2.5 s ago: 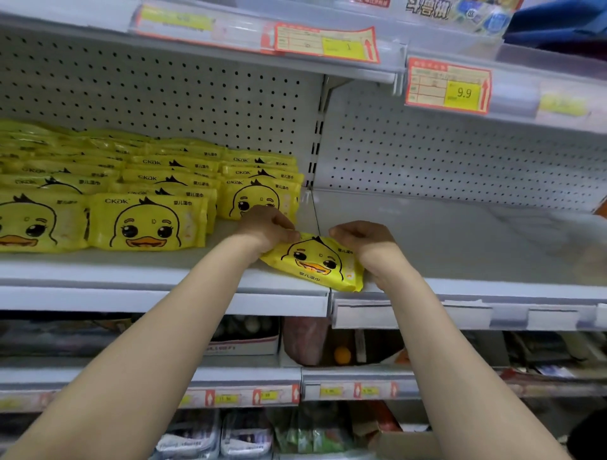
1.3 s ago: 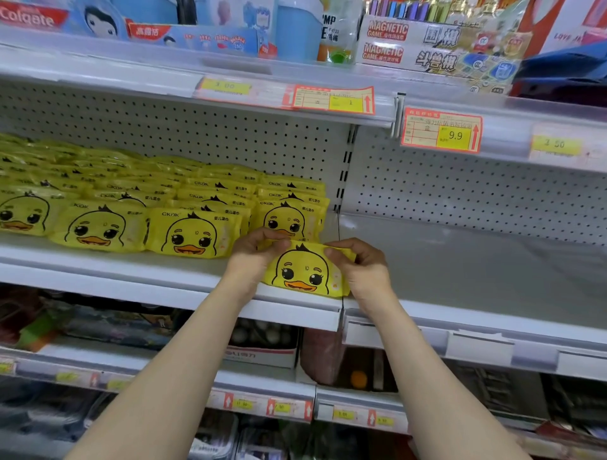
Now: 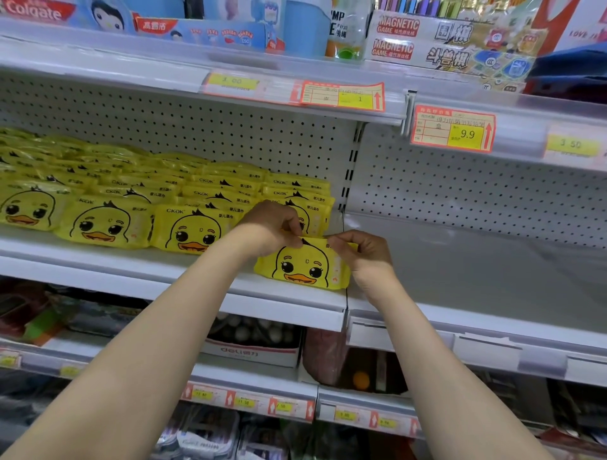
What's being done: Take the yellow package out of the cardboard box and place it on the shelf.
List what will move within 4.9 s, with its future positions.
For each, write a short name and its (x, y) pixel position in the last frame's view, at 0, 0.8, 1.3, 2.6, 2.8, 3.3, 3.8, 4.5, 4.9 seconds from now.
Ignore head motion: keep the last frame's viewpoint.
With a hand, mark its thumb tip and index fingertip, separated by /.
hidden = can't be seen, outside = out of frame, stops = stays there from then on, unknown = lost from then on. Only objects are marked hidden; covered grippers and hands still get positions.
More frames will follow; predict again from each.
yellow duck wipes pack: (303, 264) (292, 229) (301, 231) hidden hidden hidden hidden hidden hidden
left hand: (300, 244)/(299, 235) (291, 211)/(288, 204) (286, 243)/(292, 204) outside outside outside outside outside outside
right hand: (329, 242)/(328, 242) (296, 233)/(309, 197) (296, 235)/(314, 202) outside outside outside outside outside outside

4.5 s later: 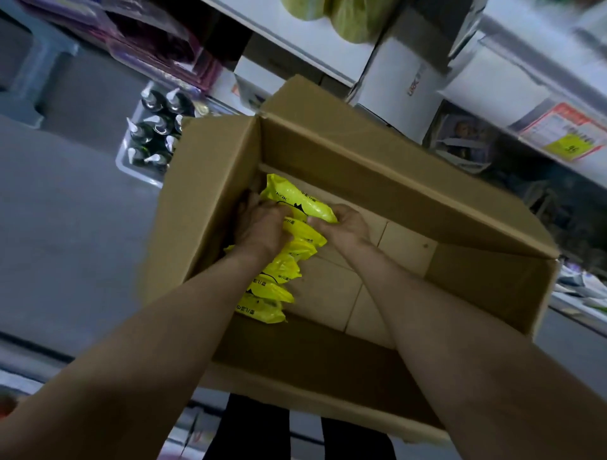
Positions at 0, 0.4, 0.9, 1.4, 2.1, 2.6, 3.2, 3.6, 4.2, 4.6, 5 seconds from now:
yellow duck wipes pack: (302, 231) (313, 250) (381, 326) outside hidden hidden hidden hidden hidden hidden hidden
yellow duck wipes pack: (299, 199) (311, 214) (443, 267) outside hidden hidden hidden hidden hidden hidden hidden
left hand: (294, 234)/(292, 213) (303, 242)/(294, 232) (402, 307)/(389, 285) outside unknown
right hand: (305, 219)/(318, 216) (320, 232)/(337, 234) (452, 295)/(479, 301) outside unknown

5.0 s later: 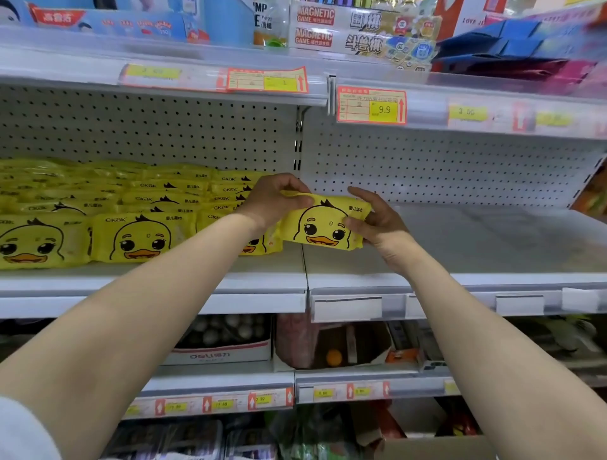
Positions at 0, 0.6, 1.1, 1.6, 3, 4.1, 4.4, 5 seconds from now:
yellow duck wipes pack: (325, 223) (321, 239) (322, 237) (326, 228) (312, 192) (314, 186) stops
left hand: (311, 203)/(307, 195) (320, 231)/(321, 215) (324, 227)/(318, 210) (332, 227)/(326, 203) (309, 192)/(307, 172) (278, 194)/(273, 161) (192, 242)/(178, 198) outside
right hand: (342, 220)/(348, 192) (341, 227)/(344, 220) (343, 224)/(348, 219) (348, 216)/(351, 196) (318, 190)/(331, 184) (308, 192)/(319, 163) (238, 229)/(243, 187) outside

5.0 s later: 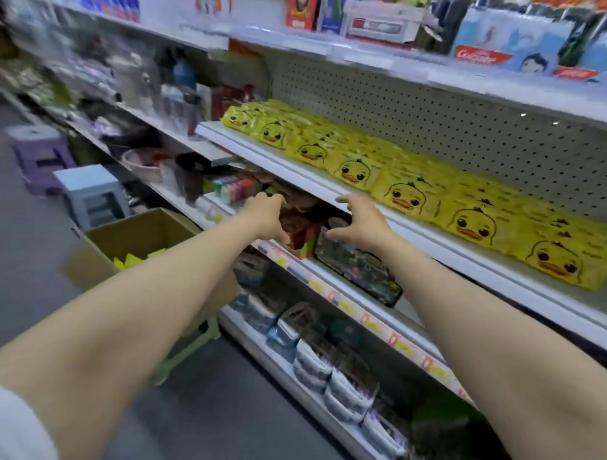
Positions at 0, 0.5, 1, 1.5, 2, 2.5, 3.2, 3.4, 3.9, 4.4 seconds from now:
yellow duck wipes pack: hidden (140, 268) (140, 268) (140, 268) (145, 276) (147, 258) (147, 237) (151, 233) (204, 229) (400, 259)
yellow duck wipes pack: hidden (167, 269) (167, 269) (167, 269) (163, 270) (174, 278) (195, 257) (218, 265) (299, 286) (503, 338)
left hand: (290, 243)/(281, 204) (136, 227)/(135, 201) (120, 232)/(117, 225) (137, 257)/(143, 255) (140, 274)/(152, 270) (148, 257)/(148, 258) (165, 231)/(160, 242) (170, 229)/(172, 249) (214, 249)/(245, 253) (418, 286)/(436, 278)
right hand: (323, 234)/(336, 200) (176, 227)/(192, 206) (157, 233)/(170, 230) (162, 247)/(174, 252) (161, 267)/(171, 268) (167, 271)/(177, 274) (187, 251)/(190, 255) (212, 263)/(213, 265) (289, 286)/(296, 290) (491, 343)/(511, 348)

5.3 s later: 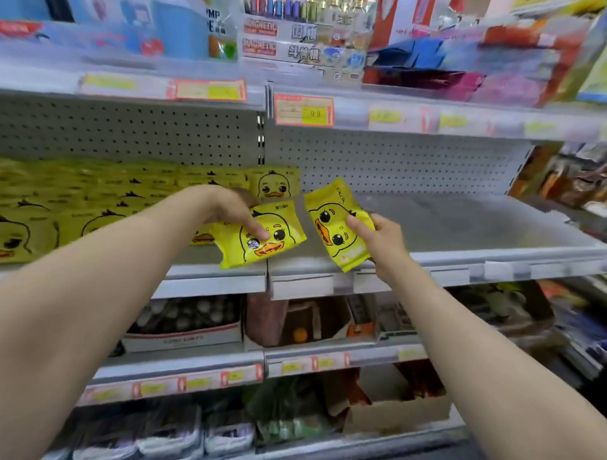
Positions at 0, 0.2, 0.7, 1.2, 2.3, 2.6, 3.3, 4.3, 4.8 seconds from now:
yellow duck wipes pack: (261, 234) (279, 221) (296, 188) (280, 192) (288, 175) stops
yellow duck wipes pack: (340, 225) (353, 219) (358, 194) (342, 185) (330, 202) (326, 218) (298, 210) (289, 212) (286, 199)
left hand: (273, 240)/(255, 213) (294, 226)/(274, 202) (299, 198)/(292, 185) (284, 199)/(283, 184) (324, 175)/(326, 166) (314, 197)/(317, 195) (284, 203)/(280, 194) (286, 212)/(281, 195) (285, 197)/(278, 185)
right hand: (345, 220)/(347, 223) (357, 215)/(360, 213) (364, 191)/(364, 190) (348, 182)/(348, 179) (334, 195)/(333, 192) (330, 208)/(326, 200) (316, 202)/(320, 198) (306, 203)/(310, 199) (300, 203)/(304, 191)

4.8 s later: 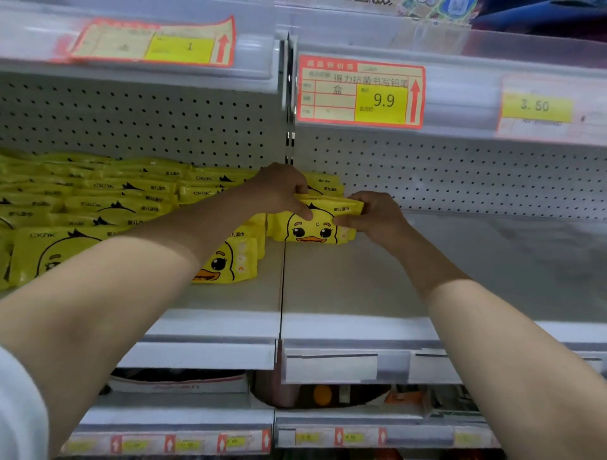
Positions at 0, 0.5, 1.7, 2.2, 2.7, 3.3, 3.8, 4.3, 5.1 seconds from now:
left hand: (314, 219)/(306, 199) (301, 216)/(298, 188) (156, 298)/(114, 249) outside unknown
right hand: (334, 226)/(341, 209) (320, 220)/(333, 200) (205, 264)/(210, 206) outside unknown

